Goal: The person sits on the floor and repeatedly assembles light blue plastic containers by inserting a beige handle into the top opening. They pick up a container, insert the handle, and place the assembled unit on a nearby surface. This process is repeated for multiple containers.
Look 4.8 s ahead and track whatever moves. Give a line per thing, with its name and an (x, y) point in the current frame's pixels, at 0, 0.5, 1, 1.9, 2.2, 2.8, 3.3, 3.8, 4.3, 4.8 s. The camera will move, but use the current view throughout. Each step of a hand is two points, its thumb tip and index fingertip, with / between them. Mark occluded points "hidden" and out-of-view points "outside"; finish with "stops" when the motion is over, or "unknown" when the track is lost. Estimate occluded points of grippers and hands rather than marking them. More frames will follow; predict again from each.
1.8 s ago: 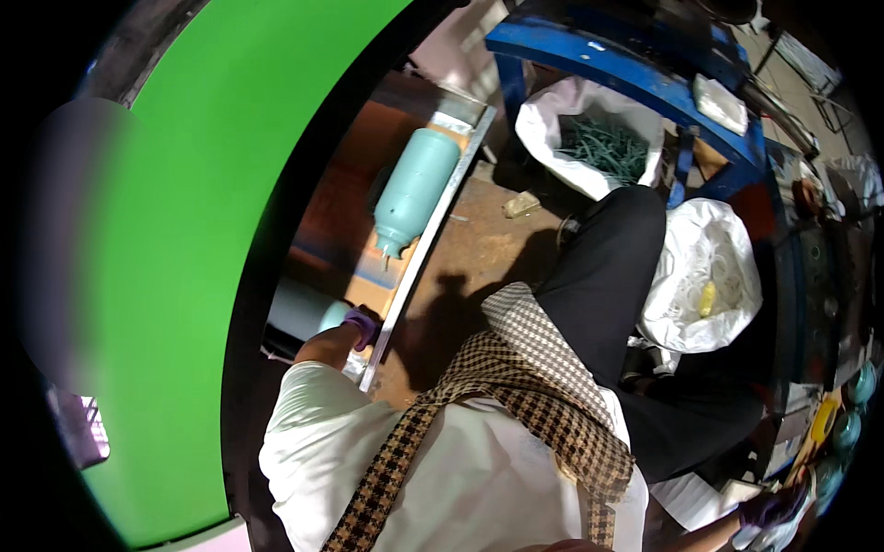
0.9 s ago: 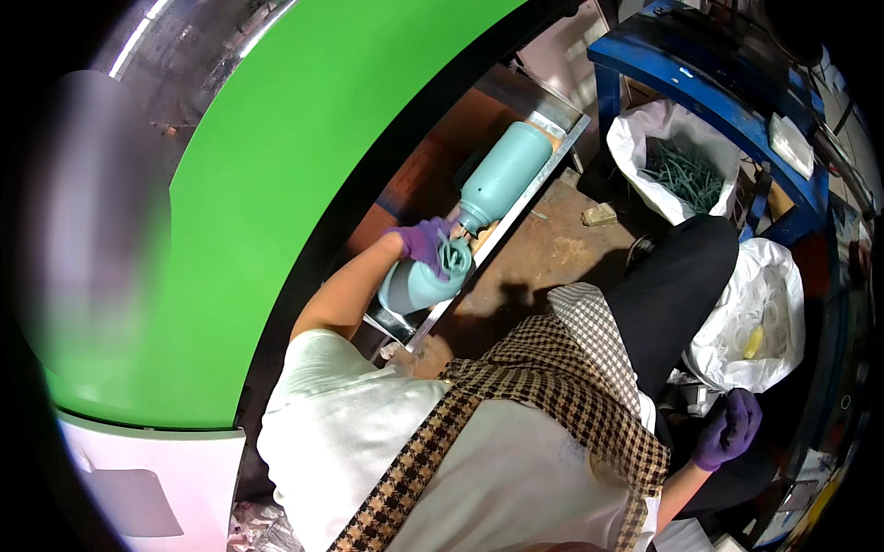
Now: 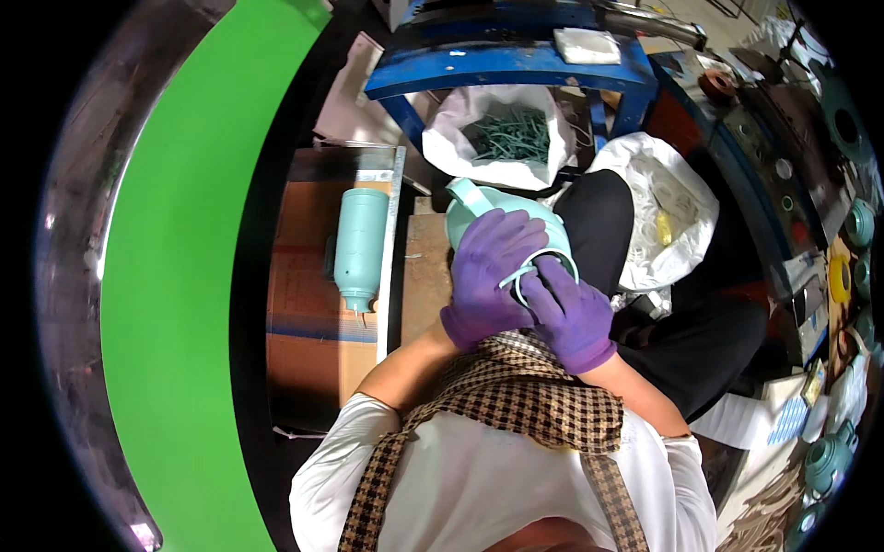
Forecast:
light blue plastic container: (504, 235) (521, 164) (498, 168) (461, 198) (470, 196) (488, 189) (529, 194) (663, 187) outside outside
left hand: (551, 283)/(545, 236) (543, 222)/(538, 185) (522, 232)/(503, 168) (552, 258)/(563, 203) (566, 262)/(575, 206) (567, 254)/(580, 206) (541, 266)/(535, 188) (423, 221)/(452, 180) (520, 28)/outside outside
right hand: (535, 306)/(529, 281) (561, 280)/(563, 251) (653, 235)/(659, 225) (552, 253)/(542, 246) (565, 259)/(553, 245) (569, 258)/(560, 248) (625, 266)/(631, 223) (663, 204)/(694, 176) (637, 206)/(641, 187) (642, 223)/(653, 192)

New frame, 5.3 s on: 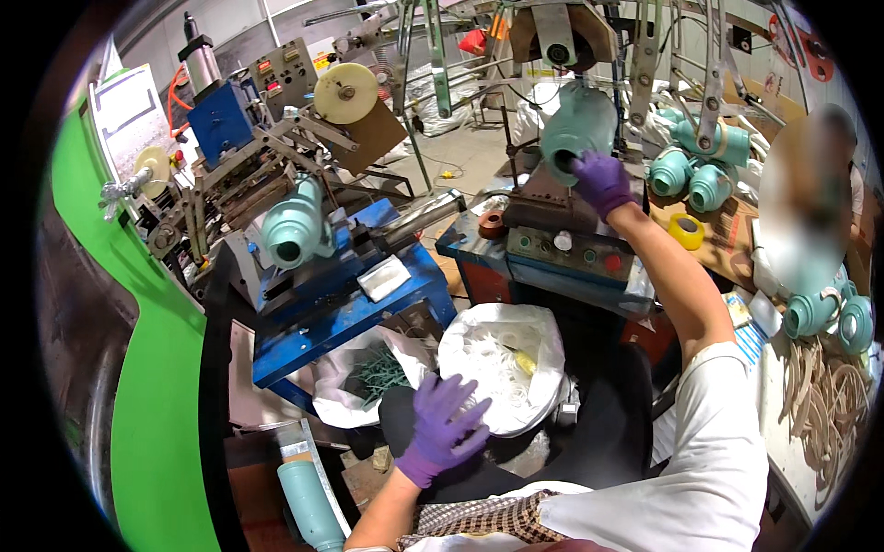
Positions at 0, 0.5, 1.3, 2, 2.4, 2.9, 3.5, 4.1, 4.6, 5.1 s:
light blue plastic container: (296, 225) (296, 225) (296, 225) (296, 225) (296, 225) (296, 225) (296, 225) (296, 225) (301, 257) (524, 192)
light blue plastic container: (579, 134) (542, 436) (495, 426) (495, 419) (456, 433) (461, 442) (441, 451) (706, 328) (822, 347) (822, 347)
beige curved handle: hidden hidden hidden (500, 247) (418, 288) (484, 265) (456, 268) (781, 351) hidden hidden
left hand: (486, 429)/(488, 402) (482, 423)/(473, 355) (440, 314)/(454, 315) (455, 334)/(460, 323) (442, 346)/(454, 339) (451, 369)/(476, 331) (453, 364)/(455, 334) (423, 282)/(428, 254) (317, 314)/(299, 264) (457, 237)/(462, 220)
right hand: (578, 168)/(571, 159) (549, 454)/(524, 376) (847, 369)/(854, 369) (546, 301)/(524, 294) (493, 369)/(482, 352) (532, 324)/(517, 299) (537, 301)/(495, 303) (776, 336)/(779, 319) (851, 326)/(851, 316) (773, 348)/(791, 338)

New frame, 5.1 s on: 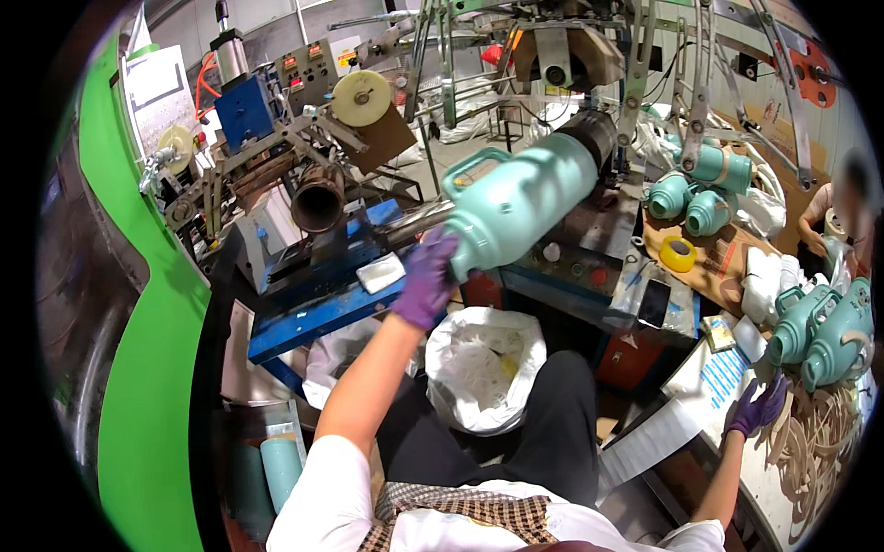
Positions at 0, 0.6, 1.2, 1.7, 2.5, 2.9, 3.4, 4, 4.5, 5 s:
light blue plastic container: (522, 200) (574, 155) (569, 161) (564, 166) stops
light blue plastic container: (282, 472) (282, 472) (282, 472) (282, 472) (282, 472) (282, 472) (255, 466) (283, 478) (285, 458) (359, 429)
left hand: (454, 235)/(462, 221) (578, 160)/(569, 164) (312, 474)/(309, 470) outside (289, 542)/(305, 541) (297, 526)/(299, 529) (280, 467)/(271, 462) (272, 465)/(243, 445) (315, 467)/(289, 440) (410, 447)/(399, 424)
right hand: (762, 379)/(782, 371) (771, 384)/(787, 384) (767, 371)/(784, 366) (781, 380)/(798, 378) (780, 383)/(795, 380) (769, 380)/(780, 372) (764, 375)/(772, 363) (629, 385)/(621, 368) (417, 453)/(394, 435) (422, 479)/(410, 462)

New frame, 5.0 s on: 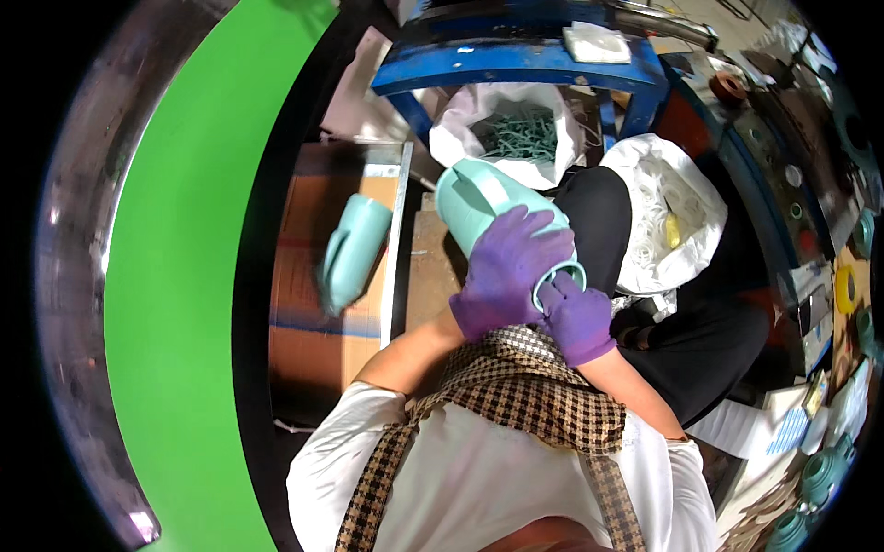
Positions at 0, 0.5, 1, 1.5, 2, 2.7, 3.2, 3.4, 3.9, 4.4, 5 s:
light blue plastic container: (500, 224) (496, 130) (464, 244) (484, 231) (491, 224) (586, 218) (593, 223) (593, 226) (584, 220) (490, 65) outside
small blue and white sticker: hidden hidden hidden hidden hidden (764, 445) (755, 292) (662, 193) (648, 181) hidden hidden
white plastic ring: hidden hidden (645, 197) (525, 262) hidden hidden hidden hidden hidden hidden hidden
left hand: (557, 282)/(564, 249) (513, 146)/(489, 97) (483, 268)/(454, 213) (542, 266)/(537, 217) (560, 285)/(558, 247) (548, 366)/(569, 361) (546, 344)/(584, 356) (549, 322)/(582, 359) (502, 326)/(527, 284) (429, 150)/(395, 99) outside
right hand: (536, 314)/(538, 290) (643, 214)/(647, 203) (636, 202)/(650, 206) (540, 281)/(528, 270) (541, 308)/(534, 297) (760, 448)/(765, 449) (770, 299)/(766, 291) (677, 190)/(674, 190) (659, 170)/(665, 153) (683, 175)/(683, 165) (642, 186)/(641, 177)

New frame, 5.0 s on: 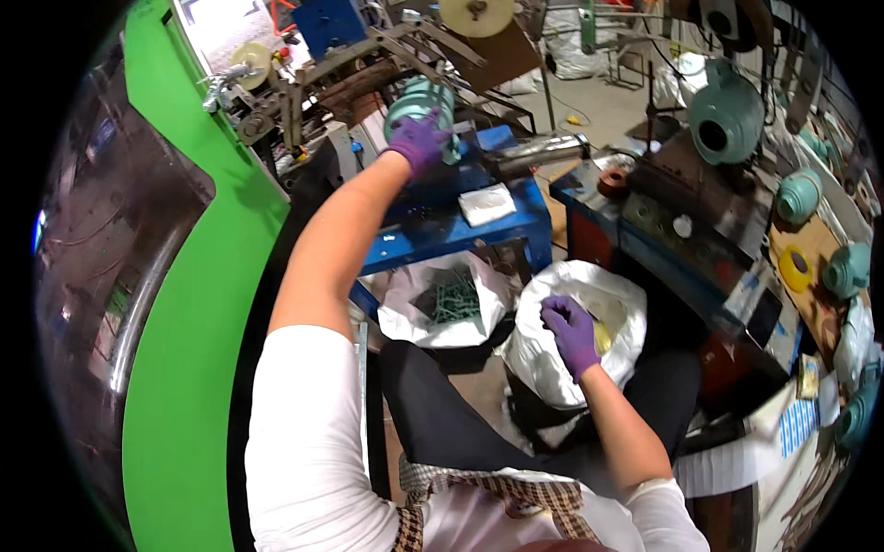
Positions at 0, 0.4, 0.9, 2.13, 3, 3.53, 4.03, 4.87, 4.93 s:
light blue plastic container: (725, 119) (725, 119) (725, 119) (738, 118) (494, 353) (551, 393) (587, 404) (544, 397) (548, 395)
light blue plastic container: (420, 113) (421, 119) (373, 133) (425, 125) stops
beige curved handle: hidden hidden hidden hidden hidden hidden (778, 297) (547, 223) (556, 231)
left hand: (438, 154)/(453, 134) (412, 168)/(434, 138) (376, 182)/(385, 171) (543, 379)/(552, 369) (475, 217)/(490, 218) (549, 281)/(561, 274) (591, 289)/(604, 285) (533, 261)/(571, 259) (543, 272)/(574, 260)
right hand: (546, 314)/(544, 307) (558, 309)/(555, 302) (544, 331)/(541, 324) (731, 165)/(730, 156) unknown

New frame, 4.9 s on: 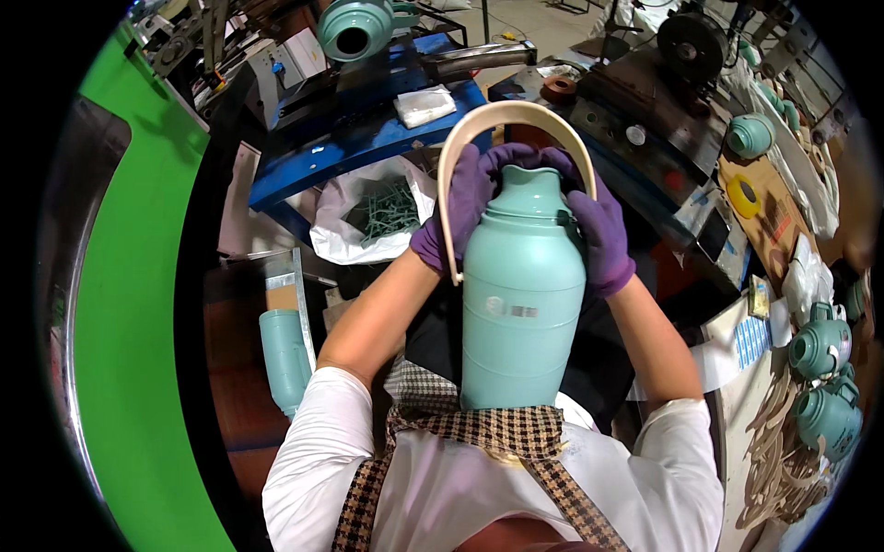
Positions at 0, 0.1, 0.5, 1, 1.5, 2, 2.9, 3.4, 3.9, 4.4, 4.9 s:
light blue plastic container: (521, 297) (525, 294) (516, 296) (522, 296) (517, 304) (832, 293) (847, 257) (847, 257) hidden hidden hidden
light blue plastic container: (358, 26) (358, 26) (358, 26) (358, 26) (358, 26) (358, 26) (417, 115) (701, 57) hidden hidden hidden
light blue plastic container: (286, 360) (286, 360) (286, 360) (286, 360) (286, 360) (286, 360) (286, 360) (286, 360) (286, 360) (295, 360) (257, 330)
beige curved handle: (515, 112) (523, 122) (509, 116) (549, 118) (621, 378) (838, 322) hidden hidden hidden hidden hidden
left hand: (500, 150)/(537, 152) (511, 162)/(540, 153) (415, 194)/(441, 209) (511, 174)/(523, 170) (547, 370)/(567, 341) (414, 221)/(442, 191) (326, 217)/(307, 163) (687, 68)/(663, 51) (641, 155)/(639, 124) (295, 418)/(302, 413) (235, 367)/(237, 368)
right hand: (580, 194)/(559, 155) (584, 198)/(558, 160) (549, 206)/(529, 165) (634, 191)/(582, 170) (628, 207)/(580, 184) (794, 355)/(804, 351) (746, 318)/(755, 310) (747, 324)/(758, 316) (764, 343)/(777, 336) (761, 310)/(769, 305) (768, 321)/(773, 314)

